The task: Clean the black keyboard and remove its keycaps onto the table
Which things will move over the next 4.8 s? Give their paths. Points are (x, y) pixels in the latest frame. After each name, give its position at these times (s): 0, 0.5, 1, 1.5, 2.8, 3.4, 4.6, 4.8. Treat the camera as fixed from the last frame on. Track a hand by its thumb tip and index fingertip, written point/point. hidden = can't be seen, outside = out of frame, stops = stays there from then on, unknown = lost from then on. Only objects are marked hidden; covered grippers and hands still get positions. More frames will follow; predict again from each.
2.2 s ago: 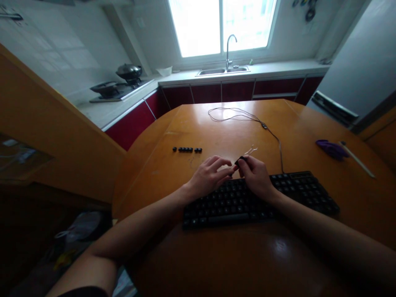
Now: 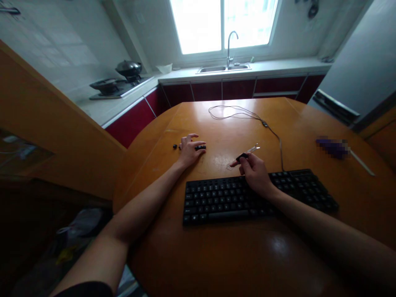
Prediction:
wire keycap puller with black handle: (243, 157) (242, 157) (242, 157) (254, 155) stops
black keycap: hidden hidden hidden hidden (243, 167) (245, 162) (212, 147) (209, 148)
left hand: (205, 150)/(205, 144) (205, 150)/(205, 146) (204, 150)/(204, 145) (215, 158)/(217, 155) (220, 158)/(223, 157) (242, 165)/(248, 161) (211, 149)/(212, 146) (208, 151)/(209, 148)
right hand: (240, 157)/(235, 164) (240, 157)/(234, 164) (240, 156)/(234, 165) (250, 156)/(249, 164) (248, 153)/(246, 161) (250, 151)/(249, 158) (249, 152)/(247, 163) (249, 152)/(247, 162)

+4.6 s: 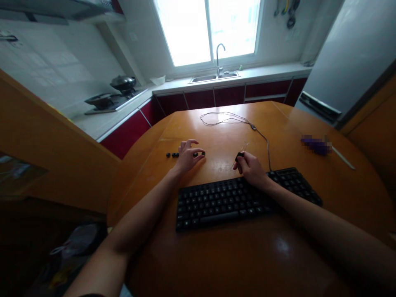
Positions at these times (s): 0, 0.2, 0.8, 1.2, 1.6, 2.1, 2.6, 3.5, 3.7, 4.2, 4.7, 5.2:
wire keycap puller with black handle: (240, 155) (240, 156) (240, 156) (240, 156) (246, 151) (248, 158) (240, 170) (245, 159) stops
black keycap: hidden hidden hidden hidden hidden hidden hidden (238, 175) (236, 171) (235, 172) (236, 173) (232, 167)
left hand: (204, 155)/(204, 153) (201, 157)/(201, 154) (200, 157)/(202, 154) (200, 156)/(202, 151) (226, 166)/(232, 166) (223, 168)/(231, 170) (228, 170)/(234, 173) (237, 177)/(235, 173) (235, 174)/(236, 171) (234, 173)/(239, 170) (235, 175)/(240, 171) (231, 169)/(233, 167)
right hand: (237, 156)/(237, 166) (237, 156)/(236, 165) (237, 157)/(236, 165) (237, 157)/(236, 165) (245, 150)/(241, 158) (246, 160)/(246, 165) (240, 172)/(240, 176) (241, 161)/(242, 168) stops

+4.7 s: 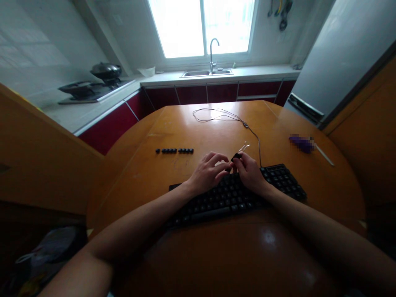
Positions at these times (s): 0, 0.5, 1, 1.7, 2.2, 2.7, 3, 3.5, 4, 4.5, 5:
wire keycap puller with black handle: (236, 157) (238, 155) (238, 156) (238, 157) (237, 157) (242, 157) (238, 165) (236, 164) (240, 155) (238, 158) (238, 158)
black keycap: (228, 169) (224, 163) (198, 151) stops
left hand: (227, 171)/(231, 167) (223, 166)/(225, 164) (198, 153)/(199, 151) (197, 153)/(198, 150) (197, 153)/(198, 149) (206, 152)/(208, 150) (224, 169)/(230, 171) (225, 169)/(229, 172) (229, 174)/(229, 170) (230, 174)/(234, 170) (229, 175)/(234, 172)
right hand: (233, 159)/(233, 163) (235, 158)/(235, 163) (235, 157)/(233, 165) (235, 158)/(232, 166) (235, 158)/(232, 166) (240, 161)/(239, 165) (237, 167)/(236, 170) (236, 166)/(236, 170) (237, 157)/(237, 164) (235, 160)/(236, 166) (235, 159)/(235, 166)

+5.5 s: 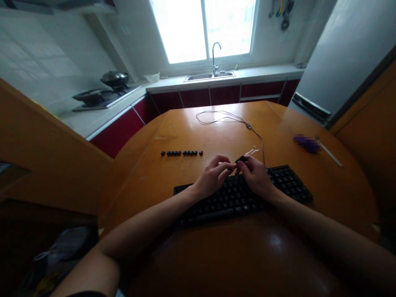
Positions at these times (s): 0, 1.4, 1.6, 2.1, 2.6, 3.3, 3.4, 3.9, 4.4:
wire keycap puller with black handle: (242, 160) (240, 161) (239, 162) (241, 160) (242, 160) (242, 161) (241, 160) (243, 160) (271, 140)
black keycap: (231, 169) (231, 172) (232, 174) (211, 154) (207, 158) (204, 153) stops
left hand: (231, 172)/(236, 170) (235, 177)/(234, 172) (234, 178)/(235, 172) (214, 159)/(212, 153) (208, 162)/(207, 153) (205, 156)/(205, 151) (205, 156)/(205, 151) (203, 154)/(203, 149) (199, 155)/(201, 149)
right hand: (237, 162)/(238, 166) (235, 164)/(237, 167) (235, 166)/(237, 168) (237, 162)/(239, 167) (237, 162)/(238, 168) (237, 163)/(237, 168) (237, 163)/(238, 168) (238, 162)/(239, 167) (263, 141)/(263, 147)

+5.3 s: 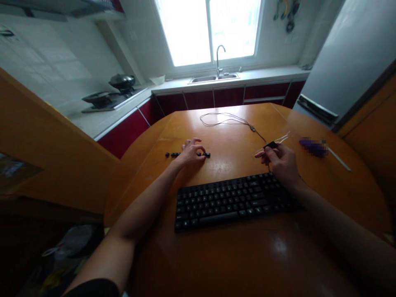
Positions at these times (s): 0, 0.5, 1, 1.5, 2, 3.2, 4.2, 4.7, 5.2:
wire keycap puller with black handle: (271, 146) (255, 160) (250, 169) (245, 171) (244, 169) (255, 156) stops
black keycap: hidden hidden hidden hidden hidden (249, 171) (226, 154) (214, 156) (212, 155)
left hand: (205, 157)/(205, 154) (226, 167)/(226, 164) (248, 214)/(248, 177) (234, 227)/(243, 183) (241, 179)/(241, 179) (248, 174)/(251, 170) (227, 155)/(226, 154) (214, 157)/(214, 156) (211, 156)/(213, 155)
right hand: (264, 146)/(265, 152) (252, 165)/(252, 168) (250, 173)/(247, 174) (245, 176)/(246, 179) (245, 174)/(245, 177) (250, 158)/(252, 162) stops

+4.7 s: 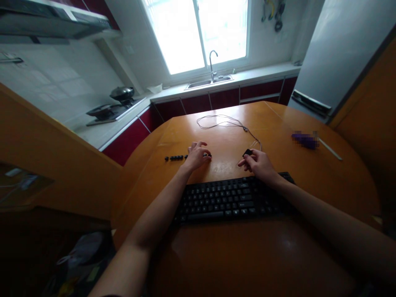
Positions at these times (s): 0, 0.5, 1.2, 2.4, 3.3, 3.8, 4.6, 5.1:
wire keycap puller with black handle: (247, 153) (247, 154) (247, 154) (244, 166) (248, 154) (246, 156) (248, 154) (249, 154)
black keycap: hidden hidden hidden hidden (241, 168) (240, 169) (214, 155) (213, 155)
left hand: (210, 157)/(211, 157) (208, 157)/(210, 156) (208, 157)/(209, 154) (224, 160)/(226, 162) (239, 170)/(243, 166) (239, 173)/(243, 170) (214, 155)/(215, 154) (213, 156)/(213, 153)
right hand: (242, 155)/(245, 159) (241, 156)/(244, 159) (240, 156)/(243, 160) (243, 171)/(244, 175) (241, 156)/(244, 161) stops

